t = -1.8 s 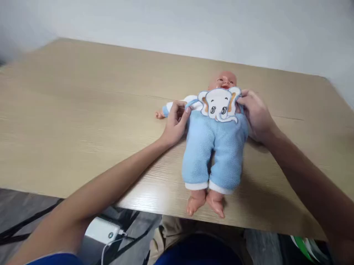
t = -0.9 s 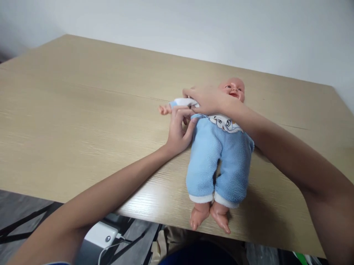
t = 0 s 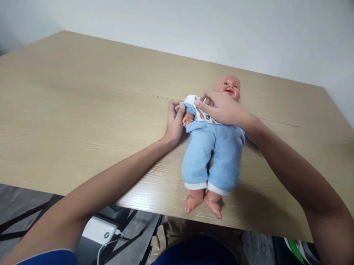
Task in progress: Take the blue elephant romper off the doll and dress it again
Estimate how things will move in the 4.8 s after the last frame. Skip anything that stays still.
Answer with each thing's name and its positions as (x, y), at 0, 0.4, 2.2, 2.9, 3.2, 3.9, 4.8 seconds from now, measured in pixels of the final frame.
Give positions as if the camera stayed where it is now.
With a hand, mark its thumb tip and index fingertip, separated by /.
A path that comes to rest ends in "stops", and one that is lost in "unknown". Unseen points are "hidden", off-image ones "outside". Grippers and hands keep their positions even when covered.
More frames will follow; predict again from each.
left hand: (183, 104)/(181, 108) (191, 100)/(187, 104) unknown
right hand: (193, 106)/(198, 107) (200, 102)/(210, 105) (210, 101)/(221, 103) (213, 110)/(219, 112) (218, 109)/(224, 107) (257, 143)/(263, 134) (243, 119)/(239, 115)

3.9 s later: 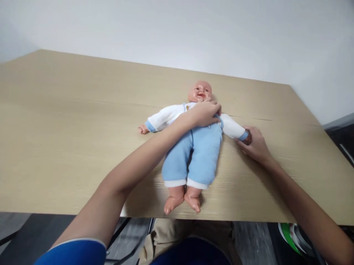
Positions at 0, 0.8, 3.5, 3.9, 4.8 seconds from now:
left hand: (218, 120)/(218, 115) (223, 121)/(226, 120) (212, 107)/(210, 105) (212, 105)/(211, 103) (206, 104)/(207, 101)
right hand: (235, 139)/(240, 131) (216, 118)/(214, 116) unknown

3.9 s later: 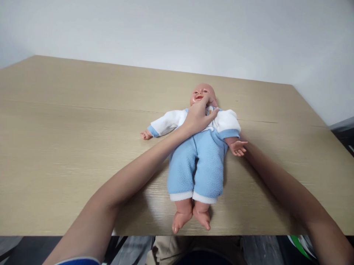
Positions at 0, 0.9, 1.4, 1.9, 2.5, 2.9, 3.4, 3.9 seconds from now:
left hand: (216, 110)/(215, 108) (209, 108)/(210, 105) (215, 113)/(218, 112) (216, 114)/(218, 114) (209, 109)/(206, 108) (180, 127)/(178, 126) (183, 129)/(179, 133) (188, 121)/(184, 119)

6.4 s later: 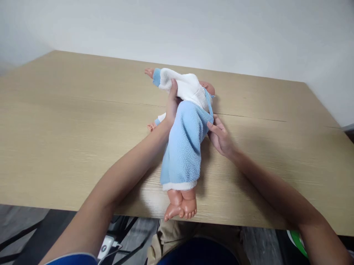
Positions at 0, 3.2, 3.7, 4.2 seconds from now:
baby doll in white top: (191, 116) (171, 109) hidden hidden
blue elephant romper: (185, 141) (159, 132) hidden hidden
left hand: (172, 78)/(199, 81) (142, 155)/(134, 151) unknown
right hand: (206, 122)/(205, 119) (198, 132)/(198, 129) (219, 150)/(218, 149) (221, 149)/(220, 145)

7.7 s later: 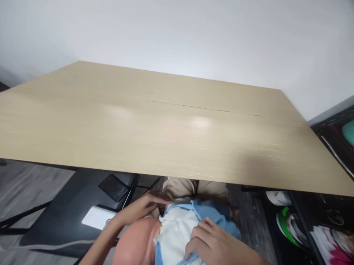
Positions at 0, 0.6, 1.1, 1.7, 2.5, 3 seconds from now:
baby doll in white top: (185, 234) (189, 239) (181, 241) (182, 238) stops
blue elephant romper: (216, 219) (213, 220) (207, 229) (213, 233) (213, 228) (214, 226)
left hand: (168, 207)/(174, 211) outside/(185, 243) outside/(165, 246) (171, 213)/(161, 220) (168, 219)/(161, 222) (171, 214)/(165, 218)
right hand: (187, 257)/(186, 255) outside (211, 247)/(217, 245) (172, 206)/(174, 201) (226, 211)/(227, 206) (227, 211)/(229, 218)

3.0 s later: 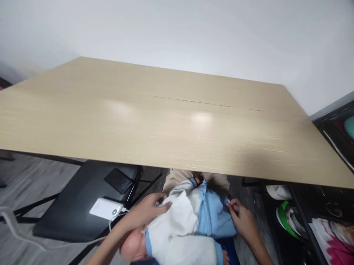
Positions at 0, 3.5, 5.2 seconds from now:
baby doll in white top: (185, 225) hidden (198, 125)

